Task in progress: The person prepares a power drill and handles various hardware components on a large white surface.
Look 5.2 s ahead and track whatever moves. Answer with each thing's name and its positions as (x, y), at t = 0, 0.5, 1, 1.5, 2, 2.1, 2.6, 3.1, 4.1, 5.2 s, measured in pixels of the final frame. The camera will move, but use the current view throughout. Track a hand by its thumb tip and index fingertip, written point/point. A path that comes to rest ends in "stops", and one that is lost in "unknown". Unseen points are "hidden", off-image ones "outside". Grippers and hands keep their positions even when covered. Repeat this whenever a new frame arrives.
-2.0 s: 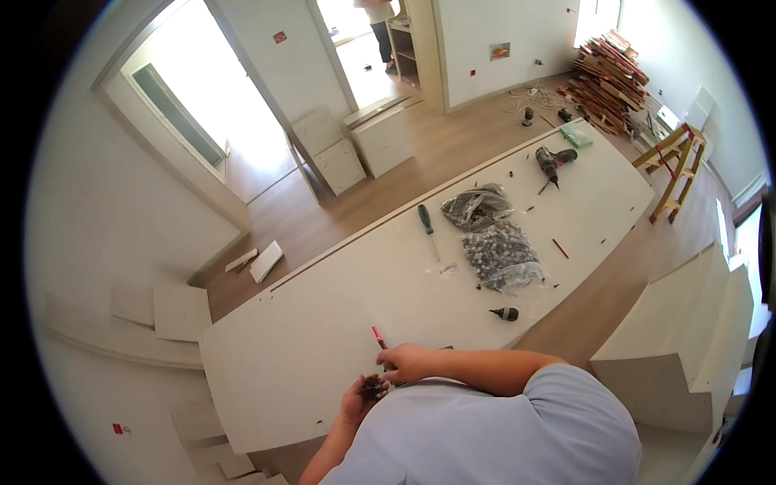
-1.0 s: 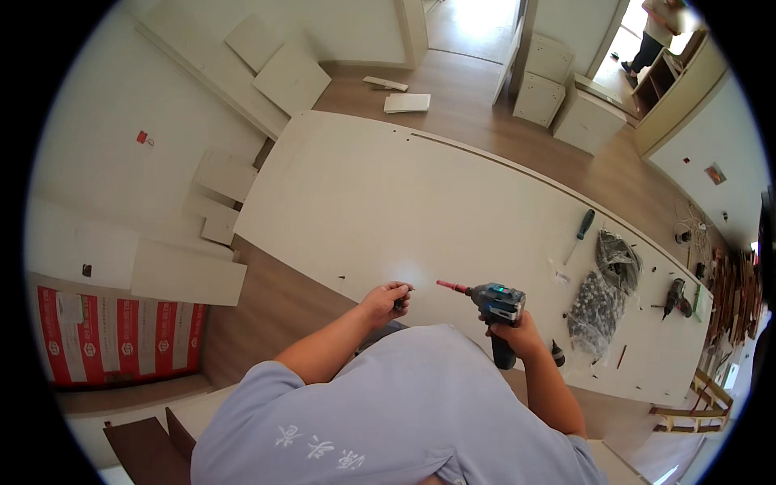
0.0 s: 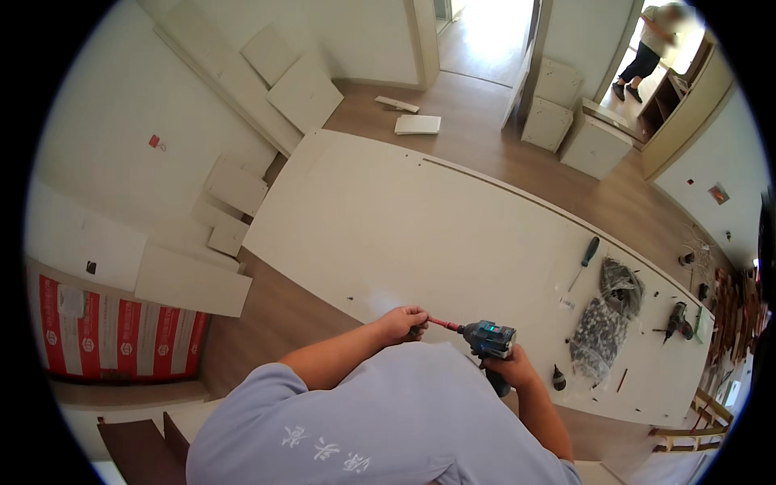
blue cordless drill with red bit: (489, 342) (443, 312) (443, 187) (436, 150) (436, 151) (434, 147) (364, 236) (366, 244) (430, 140) (358, 262)
handful of dark connector screws: (416, 329) (392, 299) (314, 266) (316, 268) (315, 267) (314, 267) (329, 247) (342, 251) (312, 255) (322, 261)
left hand: (426, 314)/(426, 318) (399, 282)/(405, 289) (323, 253)/(322, 259) (326, 254)/(325, 262) (325, 254)/(324, 261) (321, 253)/(324, 259) (332, 246)/(337, 245) (344, 252)/(350, 248) (320, 248)/(322, 249) (322, 243)/(325, 247)
right hand: (486, 363)/(481, 348) (436, 330)/(439, 322) (434, 190)/(441, 193) (427, 157)/(433, 161) (427, 156)/(434, 159) (426, 155)/(433, 158) (357, 243)/(362, 240) (358, 254)/(363, 251) (421, 146)/(429, 150) (352, 270)/(356, 266)

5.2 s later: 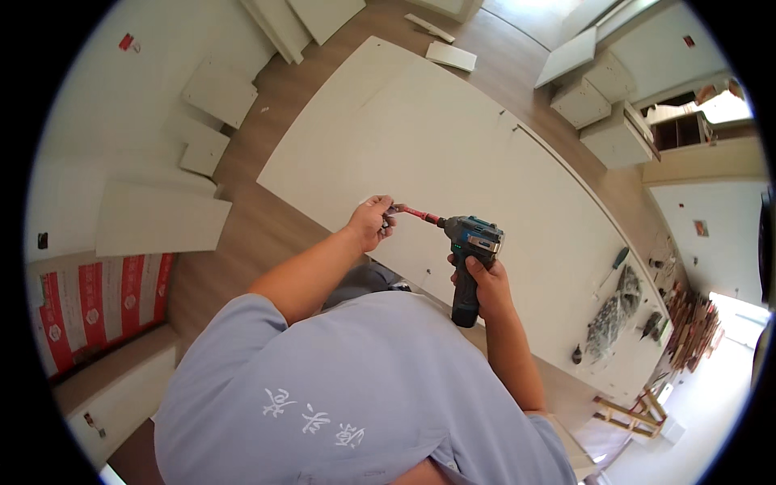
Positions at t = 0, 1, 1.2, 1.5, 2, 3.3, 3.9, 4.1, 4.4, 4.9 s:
blue cordless drill with red bit: (473, 246) (439, 111) (424, 57) (410, 25) (405, 26) (408, 25) (405, 22) (411, 21) (430, 159) (441, 389)
handful of dark connector screws: (387, 219) (300, 181) (304, 184) (309, 191) (309, 191) hidden (289, 154) (290, 156) hidden hidden
left hand: (390, 196)/(391, 202) (308, 168)/(309, 178) (313, 170)/(313, 182) (316, 178)/(316, 190) (316, 179)/(316, 190) (299, 154)/(295, 150) (298, 155)/(294, 155) (299, 157)/(294, 157) (298, 162)/(290, 153) (372, 190)/(375, 156)
right hand: (469, 258)/(464, 248) (430, 114)/(433, 116) (416, 60)/(421, 64) (402, 30)/(408, 35) (397, 34)/(406, 38) (401, 32)/(407, 35) (398, 27)/(404, 31) (403, 31)/(409, 36) (421, 168)/(423, 164) (433, 392)/(435, 383)

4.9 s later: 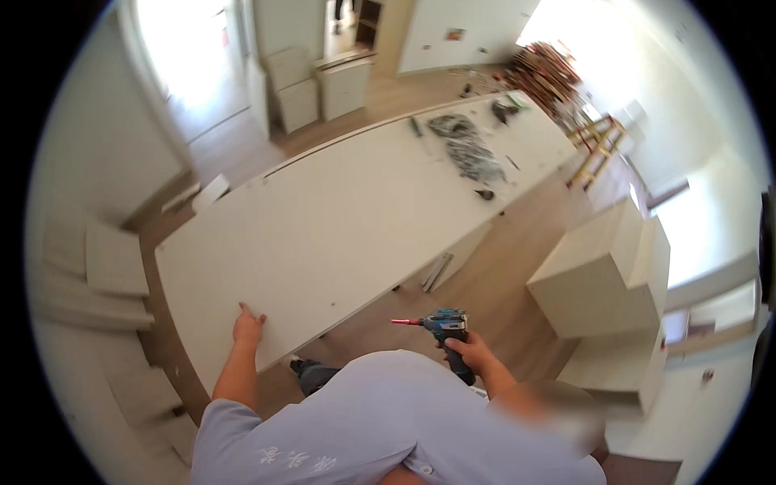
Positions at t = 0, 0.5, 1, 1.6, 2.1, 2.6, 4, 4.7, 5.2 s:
blue cordless drill with red bit: (449, 332) (517, 354) (517, 313) (551, 276) (564, 267) (559, 264) (620, 259) (626, 257) (626, 257)
handful of dark connector screws: hidden hidden hidden hidden hidden hidden (548, 242) (615, 242) (630, 241)
left hand: (264, 319)/(240, 302) (330, 280)/(302, 265) (348, 277)/(329, 266) (418, 242)/(400, 231) (443, 242)/(420, 225) (439, 242)/(425, 230) (528, 239)/(526, 246) (614, 240)/(610, 240) (539, 232)/(533, 230)
right hand: (447, 340)/(443, 336) (504, 362)/(499, 359) (506, 326)/(507, 327) (545, 290)/(546, 286) (560, 281)/(561, 276) (557, 277)/(556, 274) (612, 269)/(619, 266) (585, 337)/(583, 340) (603, 291)/(603, 289)

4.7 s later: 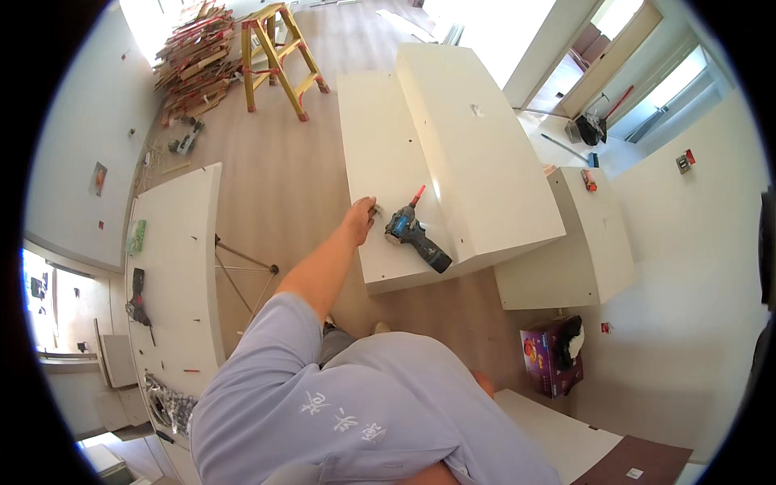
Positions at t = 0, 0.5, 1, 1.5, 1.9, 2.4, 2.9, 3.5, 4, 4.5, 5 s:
handful of dark connector screws: (373, 211) (395, 170) (395, 170) (395, 170) (395, 170) (395, 170) (395, 170) (395, 170) hidden hidden hidden
clear bag of gray and white fittings: (191, 419) (191, 419) (191, 419) (195, 418) (165, 427) (153, 351) (255, 139) (384, 126) stops
left hand: (371, 202)/(371, 200) (288, 353)/(285, 350) (303, 447)/(303, 446) (202, 434)/(196, 432) (148, 445)/(141, 438) (119, 347)/(119, 346) (232, 109)/(233, 112) (351, 151)/(352, 142) (197, 315)/(196, 314) (215, 449)/(216, 453) (213, 461)/(213, 461)
right hand: (461, 380)/(465, 373) (424, 324)/(421, 317) (376, 178)/(388, 162) (347, 196)/(355, 181) (343, 230)/(343, 219) (344, 230)/(341, 221) (343, 254)/(345, 246) (345, 246)/(346, 247) (365, 249)/(361, 243) (342, 224)/(343, 221) (337, 221)/(341, 219)

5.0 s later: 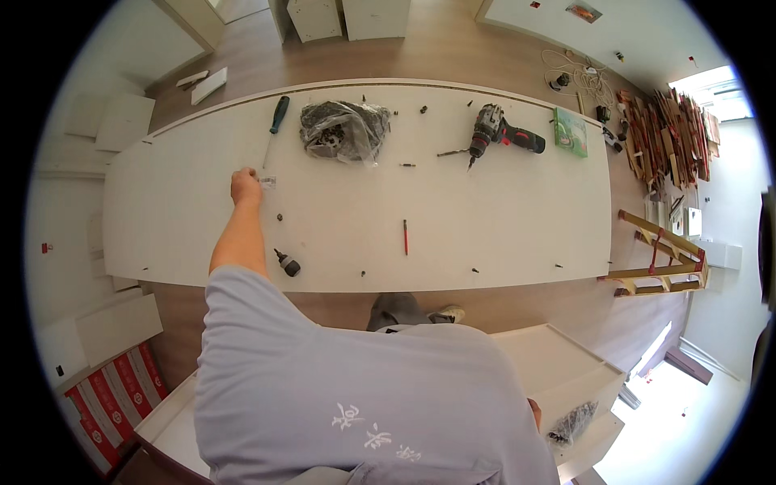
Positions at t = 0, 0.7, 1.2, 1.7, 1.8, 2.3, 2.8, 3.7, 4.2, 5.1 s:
clear bag of dark hardware: (344, 131) (344, 131) (344, 131) (344, 131) (344, 131) (344, 131) (344, 131) (344, 127) (353, 128) (513, 270)
dark connector bolt with white tip: (266, 181) (368, 225) (494, 279) (502, 302) (500, 304) (501, 302) (499, 302) (521, 343) (516, 353) (515, 436)
dark connector bolt with white tip: (407, 165) (407, 155) (484, 275) (470, 287) (471, 290) (490, 296) (494, 299) (520, 348) (515, 359) (512, 436)
left hand: (253, 178)/(251, 173) (407, 167)/(409, 165) (491, 268)/(495, 269) (478, 298)/(481, 283) (479, 302)/(482, 285) (491, 302)/(497, 287) (492, 305)/(500, 288) (360, 147)/(342, 137) (352, 121)/(341, 124) (550, 211)/(543, 213)
right hand: (520, 403)/(520, 400) (497, 386)/(499, 383) (503, 311)/(504, 298) (507, 311)/(509, 304) (504, 311)/(506, 304) (506, 305)/(508, 309) (504, 300)/(499, 315) (531, 340)/(520, 356) (527, 352)/(516, 365) (520, 441)/(515, 438)

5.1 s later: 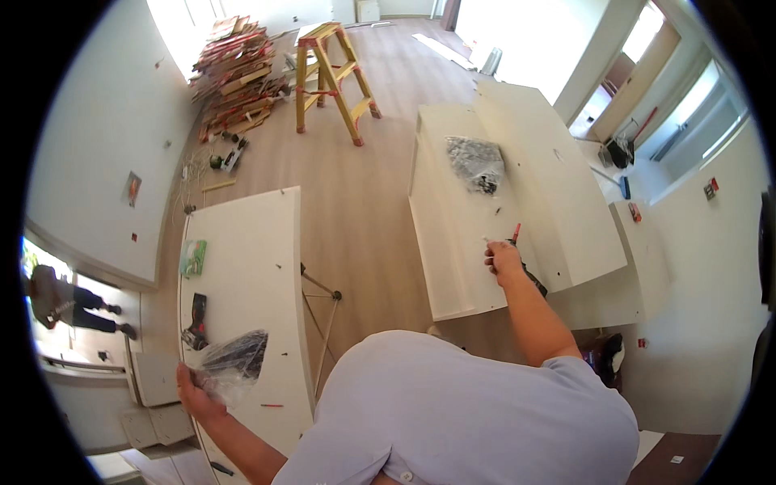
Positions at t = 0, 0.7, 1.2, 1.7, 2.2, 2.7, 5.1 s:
clear bag of dark hardware: (233, 366) (478, 208) (567, 183) (559, 181) (559, 181) (559, 181) hidden
dark connector bolt with white tip: (489, 244) (513, 202) (513, 202) (513, 202) (513, 202) hidden hidden
dark connector bolt with white tip: (490, 247) (513, 202) (513, 202) (513, 202) (513, 202) hidden hidden
small round metal fittings: (197, 385) (197, 385) (197, 385) (197, 385) (197, 385) (197, 385) (242, 446)
left hand: (180, 366)/(187, 362) (469, 145)/(468, 147) (563, 179)/(558, 175) (391, 308)/(383, 304) (331, 412)/(329, 409) (235, 414)/(237, 415) (237, 443)/(236, 441)
right hand: (488, 242)/(486, 248) (566, 244)/(565, 240) (567, 246)/(565, 244) (568, 249)/(566, 246) (421, 281)/(416, 280) (403, 318)/(401, 312) unknown

